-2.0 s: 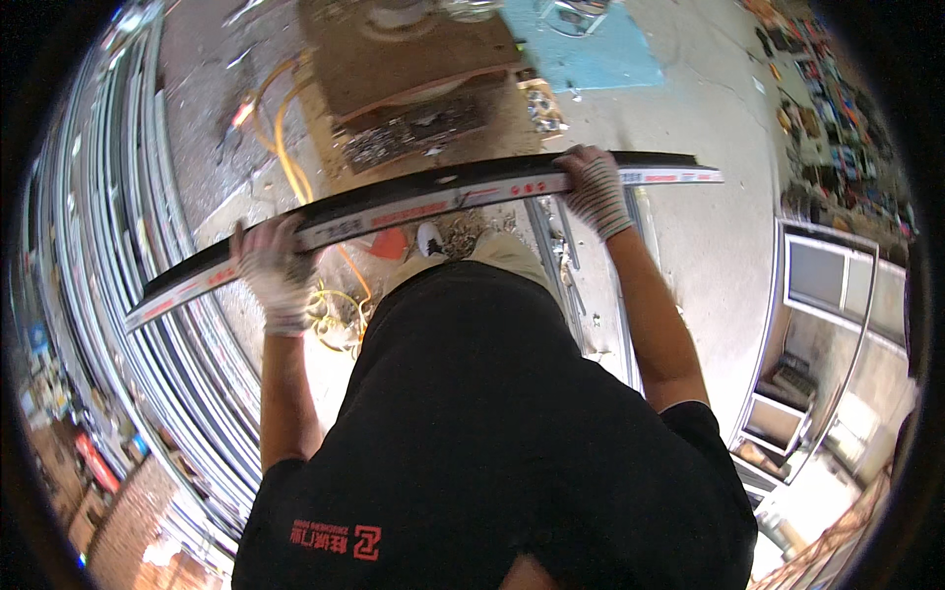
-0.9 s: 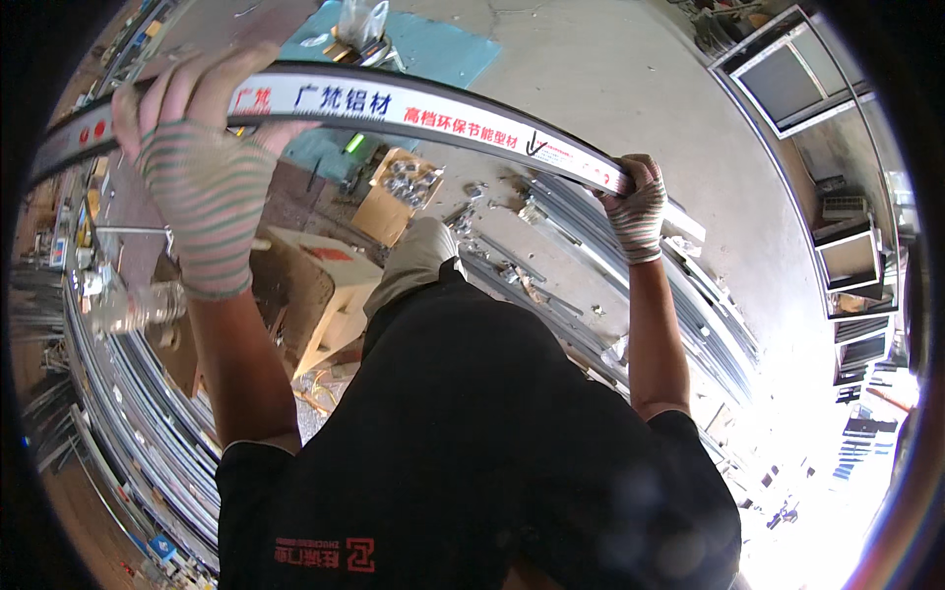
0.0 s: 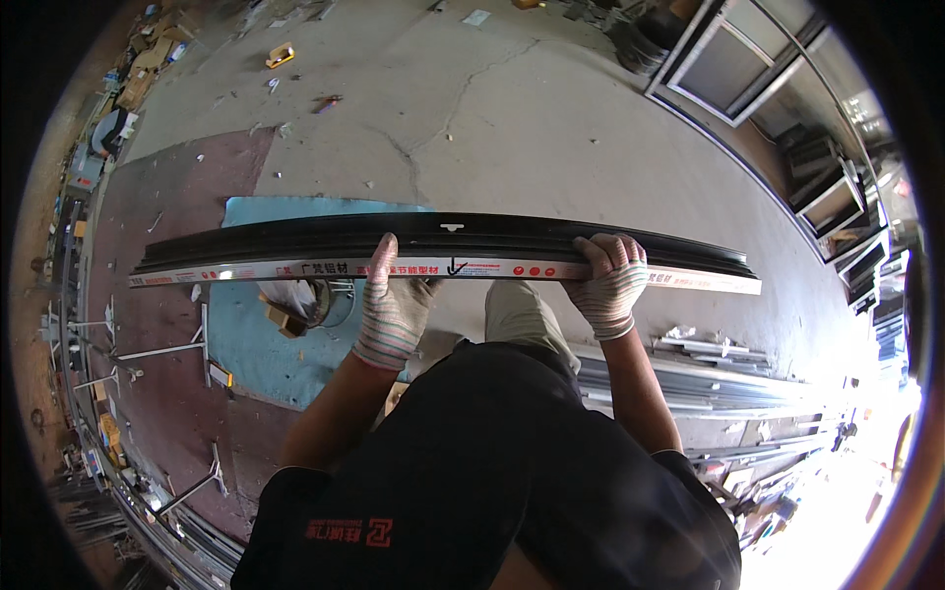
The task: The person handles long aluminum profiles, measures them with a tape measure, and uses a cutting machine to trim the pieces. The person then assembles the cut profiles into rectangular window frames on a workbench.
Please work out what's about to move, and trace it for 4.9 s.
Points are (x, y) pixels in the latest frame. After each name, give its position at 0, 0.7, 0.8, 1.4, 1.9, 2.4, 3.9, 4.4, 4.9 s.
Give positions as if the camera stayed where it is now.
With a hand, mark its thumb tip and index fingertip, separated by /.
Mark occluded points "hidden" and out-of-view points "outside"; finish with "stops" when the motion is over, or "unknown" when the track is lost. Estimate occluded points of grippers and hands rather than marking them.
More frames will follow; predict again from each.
black aluminum profile with printed white film: (449, 248) (270, 78) (255, 75) (192, 54) (146, 83) (115, 120) (68, 170) (64, 195) (59, 238)
left hand: (382, 241)/(411, 233) (252, 150)/(260, 142) (242, 142)/(249, 135) (180, 104)/(184, 100) (126, 127)/(132, 124) (111, 159)/(118, 153) (67, 186)/(72, 177) (66, 209)/(70, 206) (66, 242)/(71, 240)
right hand: (568, 268)/(581, 243) (414, 53)/(404, 37) (403, 42)/(394, 27) (367, 12)/outside (251, 38)/(236, 33) (196, 61)/(194, 60) (119, 109)/(121, 111) (97, 138)/(99, 138) (74, 196)/(77, 194)

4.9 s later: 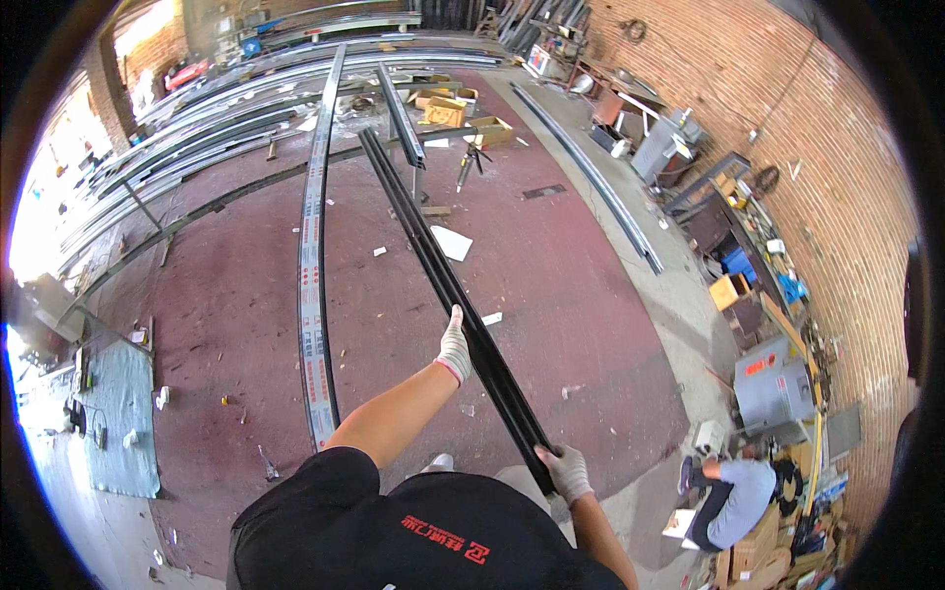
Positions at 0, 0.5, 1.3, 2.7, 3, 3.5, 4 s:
black aluminum profile with printed white film: (450, 295) (420, 205) (374, 130) (393, 121) (393, 121) (393, 121) hidden
left hand: (456, 306)/(474, 319) (434, 290)/(429, 312) (377, 173)/(371, 194) (400, 203)/(390, 211) (460, 394)/(461, 409) (511, 473)/(511, 476) (563, 532)/(570, 527)
right hand: (537, 449)/(543, 453) (454, 308)/(459, 324) (481, 287)/(490, 293) (444, 219)/(442, 222) (449, 285)/(446, 287) (431, 431)/(424, 435) (416, 581)/(410, 573)

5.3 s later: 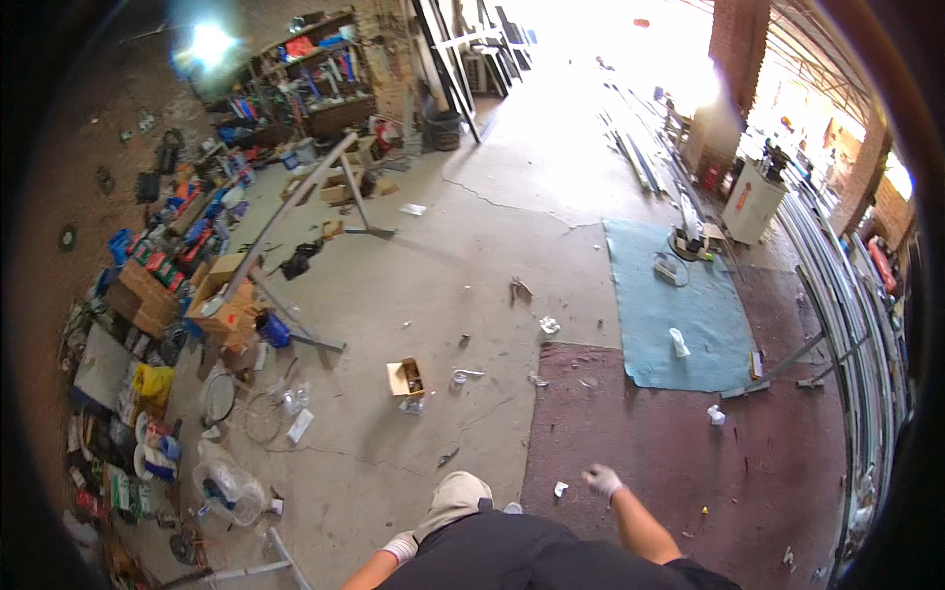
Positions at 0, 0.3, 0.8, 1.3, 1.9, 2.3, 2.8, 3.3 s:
left hand: (423, 540)/(418, 535) (427, 437)/(429, 442) (474, 284)/(474, 292) (522, 181)/(521, 186) (518, 140)/(515, 144) (532, 106)/(529, 109) (524, 91)/(528, 93) (513, 80)/(515, 82)
right hand: (581, 477)/(585, 475) (599, 399)/(603, 401) (556, 385)/(557, 394) (594, 189)/(598, 195) (560, 194)/(563, 206) (585, 121)/(589, 125) (569, 132)/(573, 138) (575, 103)/(579, 107)

